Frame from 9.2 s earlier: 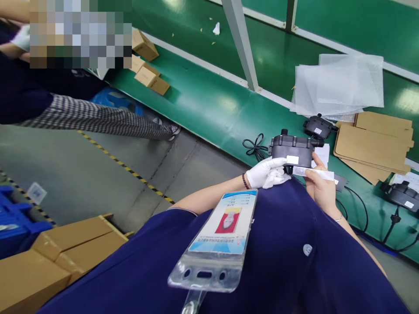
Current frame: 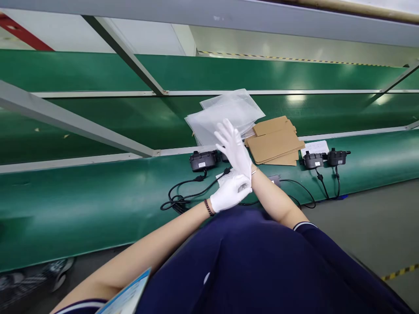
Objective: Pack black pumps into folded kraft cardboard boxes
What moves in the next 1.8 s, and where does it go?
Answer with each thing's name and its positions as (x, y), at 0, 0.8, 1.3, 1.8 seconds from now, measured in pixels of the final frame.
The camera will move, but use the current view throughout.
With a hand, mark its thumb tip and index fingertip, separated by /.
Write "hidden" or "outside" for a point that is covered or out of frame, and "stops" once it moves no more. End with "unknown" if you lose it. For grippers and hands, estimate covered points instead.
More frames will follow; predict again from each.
left hand: (252, 185)/(246, 189) (236, 183)/(238, 183) (255, 172)/(257, 163) (255, 170)/(256, 166)
right hand: (241, 129)/(225, 120) (278, 140)/(285, 135) (290, 141)/(299, 136) (296, 137)/(302, 132)

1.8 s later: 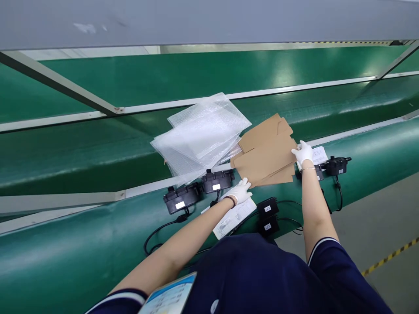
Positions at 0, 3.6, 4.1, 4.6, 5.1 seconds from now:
kraft cardboard box: (264, 158) outside outside outside outside
right hand: (292, 150)/(298, 142) outside unknown

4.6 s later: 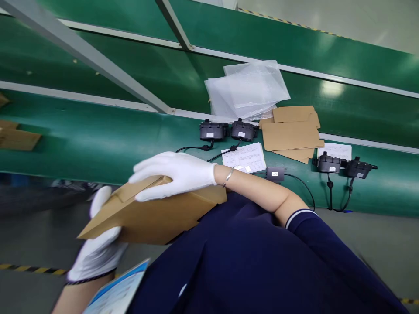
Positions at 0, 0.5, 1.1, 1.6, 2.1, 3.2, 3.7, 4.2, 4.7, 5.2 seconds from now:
kraft cardboard box: (154, 212) (8, 222) (42, 213) (71, 185) (92, 165) hidden (141, 114) stops
left hand: (118, 230)/(104, 193) outside outside unknown
right hand: (139, 197)/(126, 179) (167, 185)/(165, 177) (171, 201)/(178, 199) (142, 156)/(156, 138) (141, 166)/(143, 160) (250, 175)/(259, 166) (248, 181)/(255, 171) (244, 193)/(244, 183) (268, 163)/(276, 156) (269, 149)/(276, 143)

